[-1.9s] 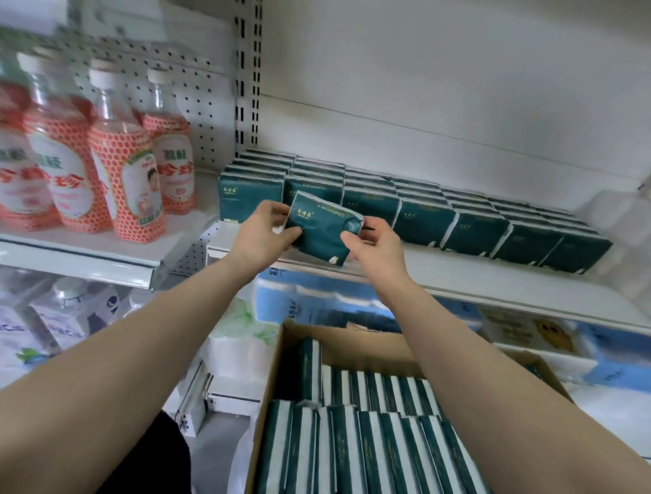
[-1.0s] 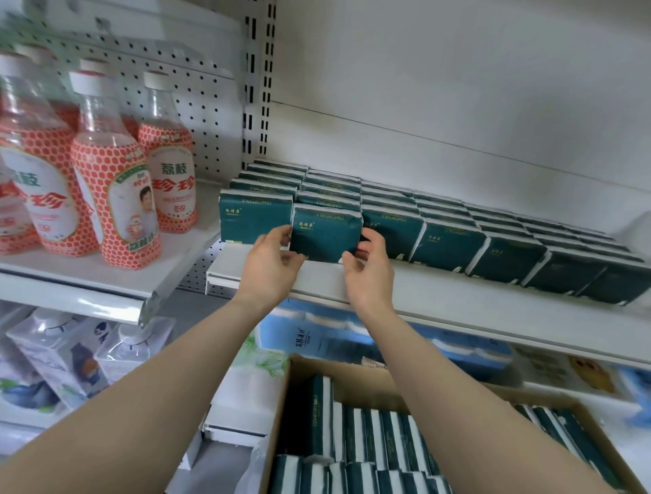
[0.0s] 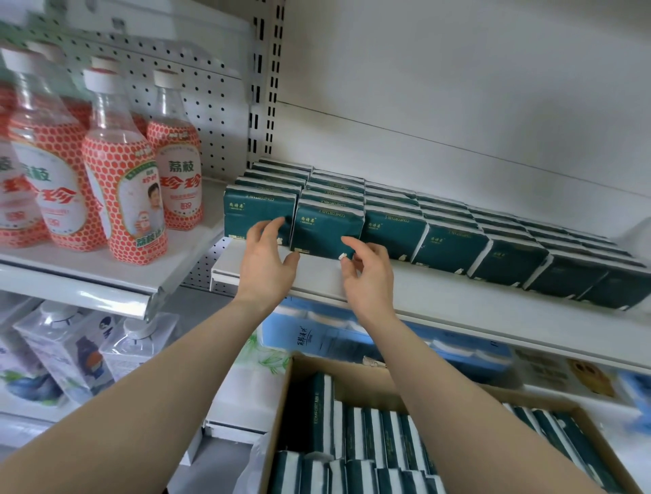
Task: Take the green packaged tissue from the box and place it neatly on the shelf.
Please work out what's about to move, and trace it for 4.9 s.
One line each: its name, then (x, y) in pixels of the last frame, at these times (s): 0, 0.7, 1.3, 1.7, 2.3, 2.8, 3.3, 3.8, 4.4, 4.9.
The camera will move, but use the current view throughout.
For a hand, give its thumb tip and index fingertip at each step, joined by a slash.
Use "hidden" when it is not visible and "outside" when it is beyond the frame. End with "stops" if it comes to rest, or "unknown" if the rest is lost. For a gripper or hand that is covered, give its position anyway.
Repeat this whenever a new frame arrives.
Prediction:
green tissue pack: (320, 413) (319, 415) (336, 404) (386, 346) (405, 266) (394, 248) (394, 245) stops
green tissue pack: hidden (521, 466) (521, 466) hidden hidden hidden hidden hidden (531, 453) (518, 444)
left hand: (292, 251)/(280, 217) (307, 362)/(332, 341) (314, 398)/(337, 343) (367, 348)/(362, 316) (376, 269)/(371, 247) (364, 264)/(361, 230) (362, 269)/(360, 234) (413, 340)/(427, 319) (511, 451)/(513, 417) (499, 449)/(506, 400)
right hand: (347, 257)/(343, 238) (322, 402)/(345, 392) (348, 419)/(348, 395) (412, 346)/(424, 324) (429, 267)/(436, 258) (413, 259)/(428, 242) (414, 267)/(429, 247) (461, 342)/(466, 319) (534, 447)/(547, 447) (520, 460)/(538, 449)

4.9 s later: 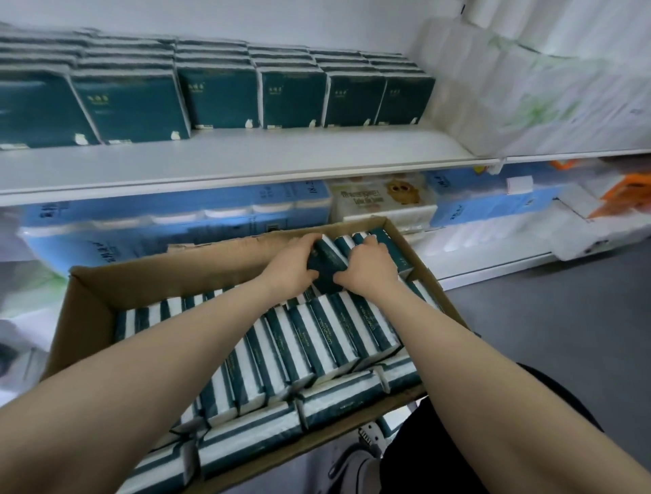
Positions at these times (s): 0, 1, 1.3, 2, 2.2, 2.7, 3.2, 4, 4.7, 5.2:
green tissue pack: (328, 264) (253, 125) (231, 112) (228, 105) (225, 106) stops
green tissue pack: (346, 247) (346, 247) (346, 247) (346, 247) (346, 247) (346, 247) (350, 259) (346, 253) (320, 154) (310, 120)
left hand: (317, 274)/(321, 234) (215, 124)/(199, 105) (197, 121)/(182, 94) (191, 129)/(183, 100) (188, 127)/(179, 101) (248, 162)/(255, 144) (344, 255)/(349, 232) (323, 261)/(325, 219) (284, 147)/(273, 135) (280, 122)/(269, 105)
right hand: (334, 276)/(353, 262) (280, 115)/(293, 100) (254, 109)/(268, 86) (259, 125)/(268, 101) (259, 128)/(260, 100) (332, 156)/(332, 135) (358, 259)/(369, 260) (363, 253)/(368, 244) (347, 142)/(359, 130) (328, 113)/(335, 91)

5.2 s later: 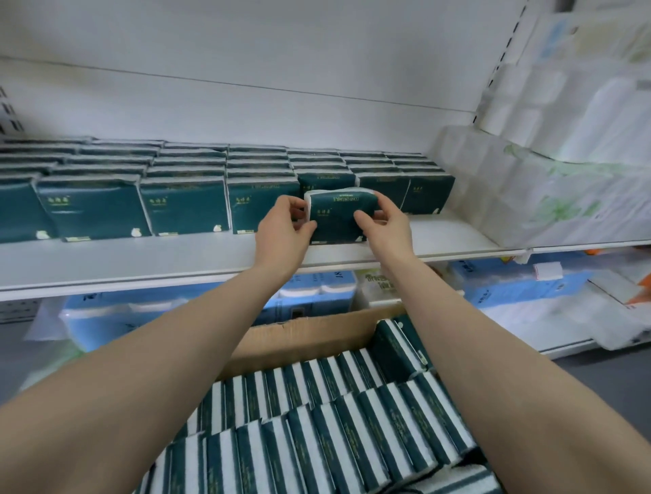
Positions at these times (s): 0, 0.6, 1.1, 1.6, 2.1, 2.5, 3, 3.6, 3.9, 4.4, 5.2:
green tissue pack: (341, 216) (332, 204) stops
green tissue pack: (397, 349) (397, 349) (397, 349) (397, 349) (399, 351) (395, 350) (390, 326) (402, 220) (399, 212) (393, 204) (394, 203)
left hand: (314, 219)/(305, 205) (307, 226)/(301, 200) (303, 229)/(308, 203) (353, 297)/(365, 277) (386, 362)/(390, 335) (369, 351)/(368, 309) (357, 322)/(355, 299) (374, 230)/(362, 215) (373, 225)/(367, 202) (367, 223)/(365, 201) (371, 228)/(377, 211)
right hand: (358, 211)/(365, 192) (347, 219)/(361, 199) (357, 229)/(367, 202) (413, 289)/(411, 273) (400, 368)/(420, 361) (408, 354)/(417, 356) (412, 319)/(413, 302) (426, 220)/(432, 202) (419, 216)/(427, 199) (400, 220)/(408, 201) (431, 247)/(429, 230)

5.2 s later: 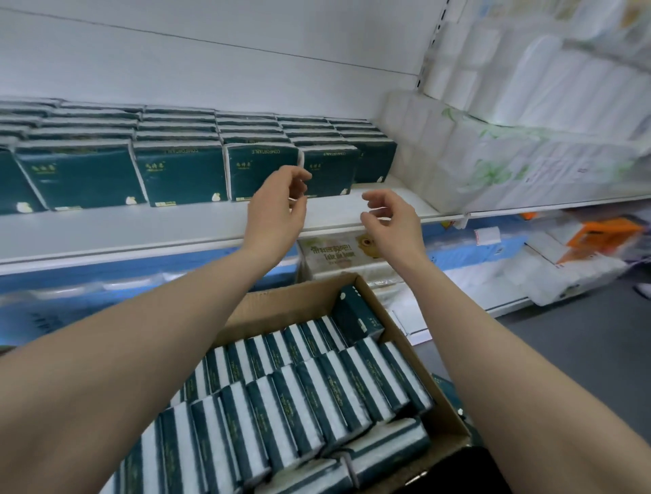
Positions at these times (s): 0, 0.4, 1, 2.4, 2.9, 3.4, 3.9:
green tissue pack: (357, 314) (358, 315) (354, 310) (376, 225) (395, 172) (396, 172) (382, 169)
left hand: (302, 195)/(308, 176) (337, 291)/(343, 277) (343, 328)/(342, 304) (369, 200)/(357, 175) (365, 190)/(346, 159) (363, 191)/(363, 172) (362, 201)/(355, 180)
right hand: (367, 213)/(364, 196) (359, 306)/(368, 310) (359, 322)/(377, 307) (386, 204)/(387, 164) (414, 177)/(423, 167) (413, 188)/(422, 179) (396, 187)/(396, 171)

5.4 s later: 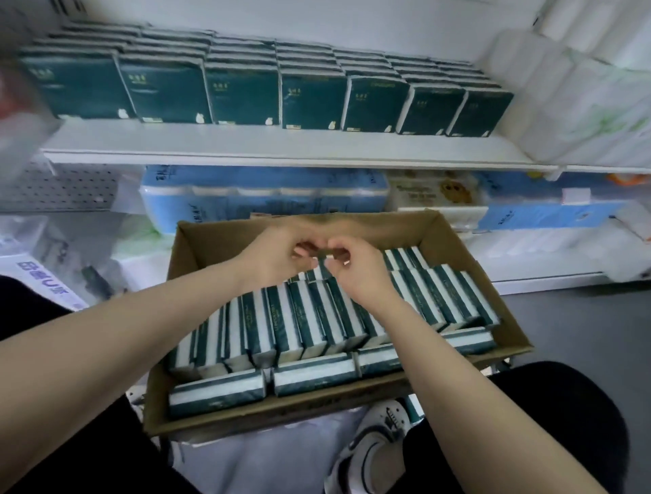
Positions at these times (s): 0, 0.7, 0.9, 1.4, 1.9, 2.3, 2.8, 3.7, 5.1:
green tissue pack: (329, 316) (329, 316) (306, 319) (308, 276) (276, 197) (185, 118) (66, 96) stops
green tissue pack: (284, 322) (284, 322) (284, 322) (284, 322) (284, 322) (284, 322) (284, 322) (284, 322) (272, 311)
left hand: (315, 263)/(324, 249) (286, 291)/(298, 278) (283, 291)/(298, 278) (295, 269)/(307, 235) (259, 184)/(264, 175) (153, 111)/(144, 97) (45, 107)/(22, 88) (70, 121)/(36, 88) (251, 290)/(267, 260)
right hand: (329, 261)/(327, 246) (291, 298)/(308, 281) (296, 297)/(305, 285) (304, 242)/(310, 241) (295, 185)/(301, 191) (214, 132)/(228, 122) (115, 100)/(127, 75) (127, 125)/(127, 88) (262, 290)/(267, 270)

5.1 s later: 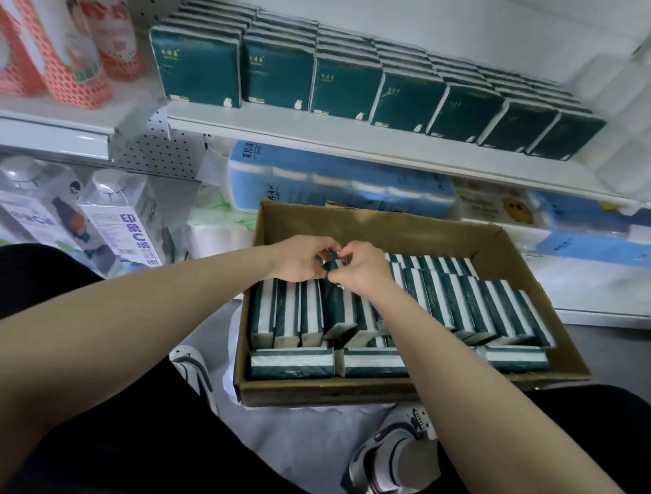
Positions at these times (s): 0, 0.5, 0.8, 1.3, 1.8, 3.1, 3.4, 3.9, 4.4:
green tissue pack: (338, 297) (344, 230) (328, 173) (292, 95) (276, 84) stops
green tissue pack: (363, 322) (363, 322) (363, 322) (363, 322) (363, 322) (363, 322) (352, 308) (363, 261) (357, 213)
left hand: (324, 274)/(339, 249) (328, 213)/(335, 200) (306, 160)/(300, 144) (258, 108)/(251, 79) (251, 104)/(238, 76) (343, 261)/(353, 247) (342, 259)/(355, 247) (348, 255)/(358, 230) (343, 195)/(339, 185)
right hand: (332, 276)/(336, 258) (355, 200)/(359, 198) (353, 175)/(358, 171) (316, 96)/(327, 86) (303, 103)/(315, 87) (362, 262)/(371, 253) (359, 269)/(365, 260) (362, 238)/(365, 222) (371, 203)/(371, 199)

